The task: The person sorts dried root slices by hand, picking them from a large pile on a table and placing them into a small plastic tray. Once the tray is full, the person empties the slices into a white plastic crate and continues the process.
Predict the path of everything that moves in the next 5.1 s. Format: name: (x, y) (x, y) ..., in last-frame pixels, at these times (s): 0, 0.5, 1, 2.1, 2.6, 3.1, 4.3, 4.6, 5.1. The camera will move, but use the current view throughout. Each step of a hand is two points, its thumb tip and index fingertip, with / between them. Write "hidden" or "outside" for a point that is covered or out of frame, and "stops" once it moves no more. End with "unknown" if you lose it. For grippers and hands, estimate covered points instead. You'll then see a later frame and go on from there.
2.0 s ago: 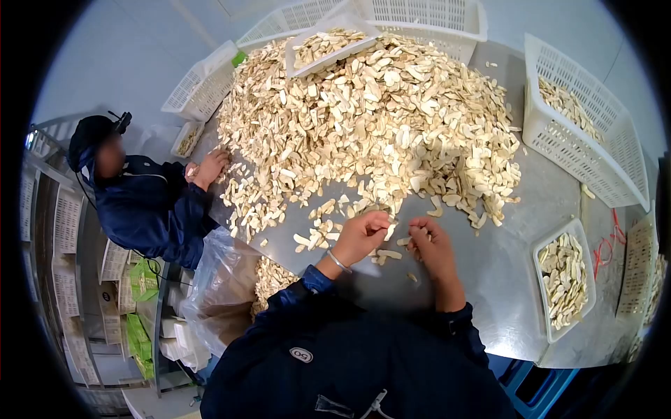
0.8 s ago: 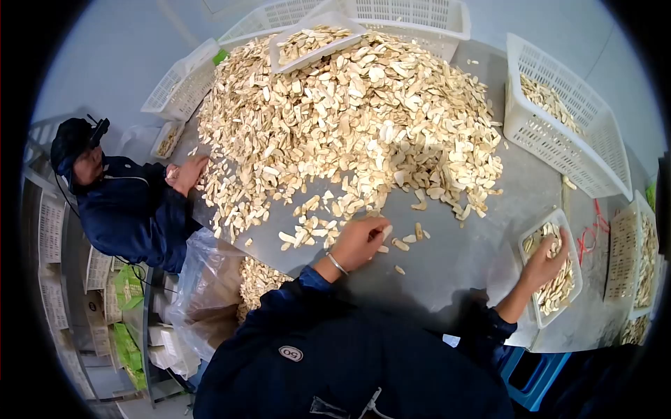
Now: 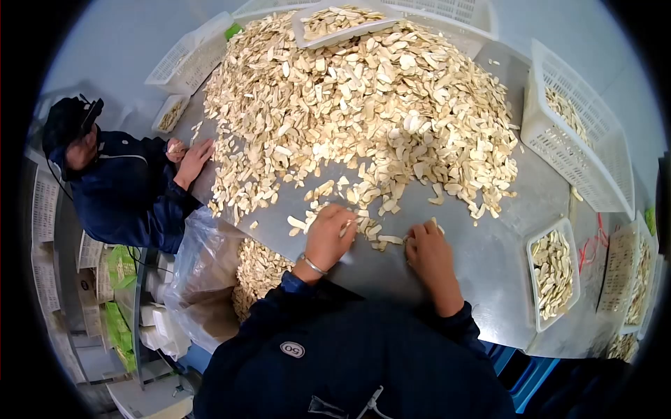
cluster of dried root slices: (312, 216) (312, 216) (312, 216) (239, 217) hidden hidden hidden hidden hidden
left hand: (353, 223)/(352, 220) (368, 234)/(367, 224) (420, 258)/(416, 253) (271, 223)/(268, 218) (411, 181)/(410, 168) (369, 150)/(370, 150) (342, 181)/(344, 177) (354, 185)/(354, 182) (393, 191)/(397, 187)
right hand: (412, 241)/(413, 234) (405, 240)/(404, 238) (439, 204)/(433, 204) (432, 208)/(428, 208) (428, 208)/(425, 208) (420, 212)/(414, 212) (415, 213)/(409, 214) stops

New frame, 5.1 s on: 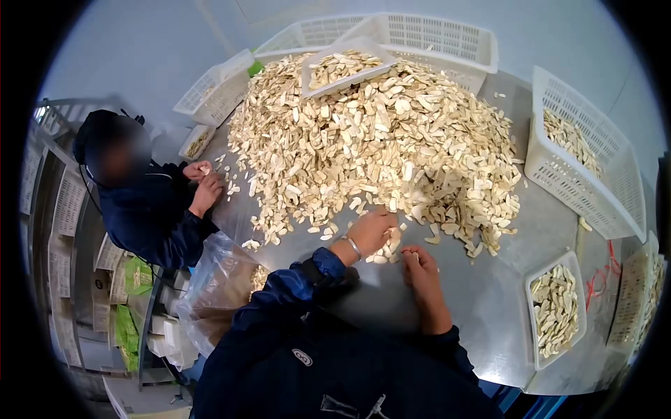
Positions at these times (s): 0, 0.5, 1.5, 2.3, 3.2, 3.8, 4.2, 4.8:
left hand: (389, 231)/(393, 227) (370, 175)/(371, 172) (379, 236)/(380, 231) (396, 245)/(397, 237) (398, 260)/(401, 253) (369, 230)/(370, 223) (369, 242)/(365, 239) (382, 227)/(385, 219)
right hand: (406, 253)/(401, 253) (406, 252)/(401, 252) (404, 253)/(398, 254) (420, 247)/(414, 246) (406, 254)/(406, 247) (414, 249)/(408, 246) (408, 251)/(403, 250) (408, 252)/(403, 249)

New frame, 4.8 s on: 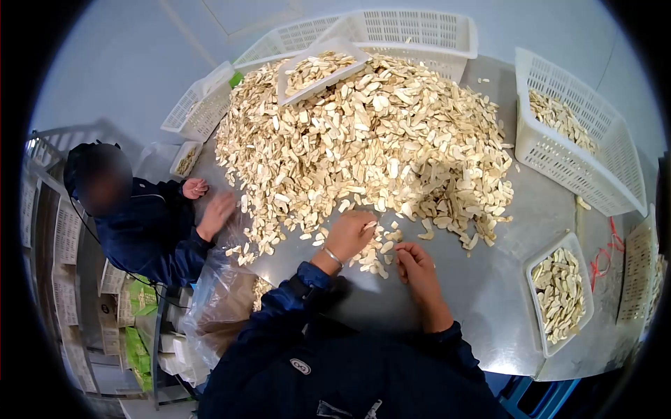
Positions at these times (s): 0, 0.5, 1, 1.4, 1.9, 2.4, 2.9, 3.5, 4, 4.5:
pale dried root slice: (370, 225) (378, 237) hidden hidden hidden hidden hidden hidden hidden hidden
pale dried root slice: hidden hidden hidden hidden (383, 244) (391, 252) (398, 246) (399, 247) (397, 249) hidden
left hand: (372, 228)/(374, 220) (375, 233)/(384, 234) (359, 233)/(357, 231) (363, 223)/(358, 209) (385, 253)/(379, 251) (392, 264)/(392, 252) (391, 260)/(396, 252) (393, 261)/(397, 255) (387, 255)/(392, 249) (385, 241)/(384, 241)
right hand: (400, 251)/(395, 248) (397, 253)/(392, 251) (409, 246)/(404, 249) (411, 247)/(406, 248) (394, 254)/(396, 249) (391, 256)/(395, 254) (396, 252)/(398, 252) (397, 252)/(398, 254) (410, 247)/(408, 241) (413, 246)/(407, 249)

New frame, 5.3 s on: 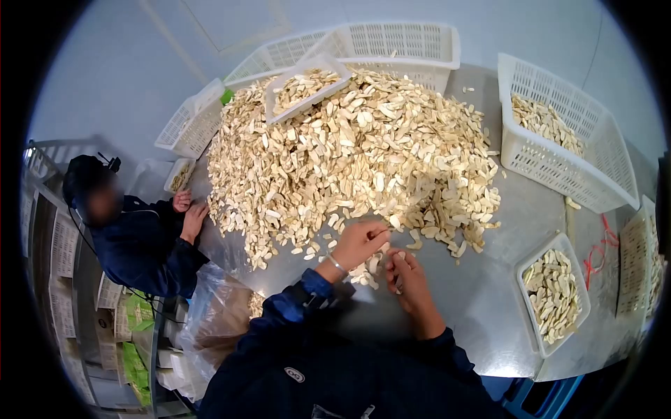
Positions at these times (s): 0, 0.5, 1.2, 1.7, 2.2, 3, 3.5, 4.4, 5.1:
handful of dried root slices: (398, 281) (403, 280) (407, 269) (416, 263) hidden hidden hidden hidden hidden
pale dried root slice: hidden hidden (394, 242) (380, 246) (387, 259) hidden hidden hidden hidden
left hand: (386, 237)/(385, 234) (386, 236)/(384, 235) (398, 248)/(397, 239) (385, 249)/(386, 235) (377, 246)/(381, 245) (292, 132)/(301, 135) (317, 172)/(322, 170) (360, 268)/(363, 265) (372, 274)/(380, 262)
right hand: (398, 254)/(388, 253) (409, 251)/(400, 250) (408, 251)/(406, 248) (405, 254)/(407, 253) (396, 259)/(395, 258) (401, 254)/(398, 255) (406, 251)/(399, 254) (399, 255)/(393, 255) (399, 255)/(393, 255)

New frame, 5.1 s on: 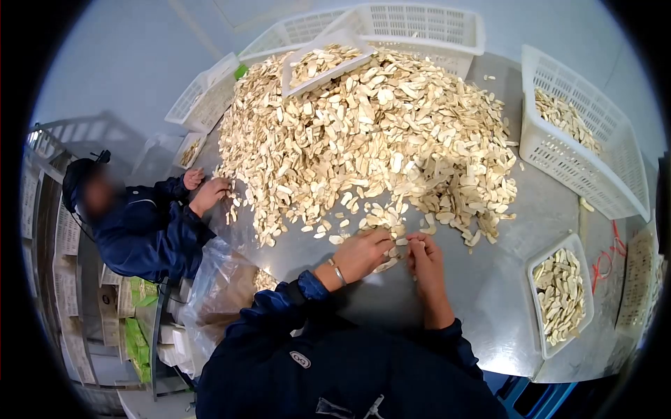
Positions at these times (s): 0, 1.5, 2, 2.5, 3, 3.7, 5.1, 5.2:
left hand: (384, 257)/(393, 245) (374, 255)/(378, 240) (376, 256)/(383, 247) (388, 260)/(393, 253) (387, 268)/(393, 262) (376, 237)/(376, 229) (348, 269)/(350, 260) (346, 273)/(346, 266)

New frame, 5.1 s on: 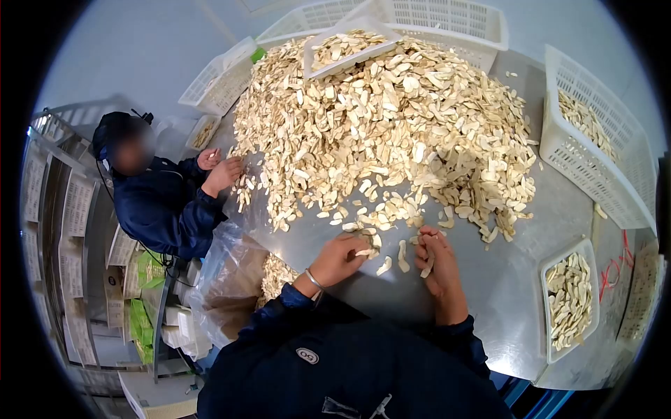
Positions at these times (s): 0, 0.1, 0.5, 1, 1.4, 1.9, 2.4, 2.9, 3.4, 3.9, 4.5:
pale dried root slice: hidden hidden hidden hidden hidden (366, 235) (391, 253) (391, 256) (394, 255) (396, 256) hidden
left hand: (364, 258)/(367, 250) (362, 262)/(363, 256) (359, 246)/(362, 238) (341, 240)/(341, 229) (349, 228)/(348, 218) (365, 238)/(368, 228) (385, 251)/(388, 246) (386, 256)/(387, 252) (390, 254)/(390, 251) (385, 242)/(388, 237) (403, 219)/(407, 215)
right hand: (426, 235)/(422, 231) (428, 235)/(424, 231) (428, 235)/(424, 231) (425, 236)/(421, 232) (425, 235)/(422, 231) (412, 241)/(409, 238) (397, 250)/(396, 248) (394, 253)/(392, 254) (395, 252)/(394, 253) (396, 254)/(390, 251) (423, 236)/(419, 242)

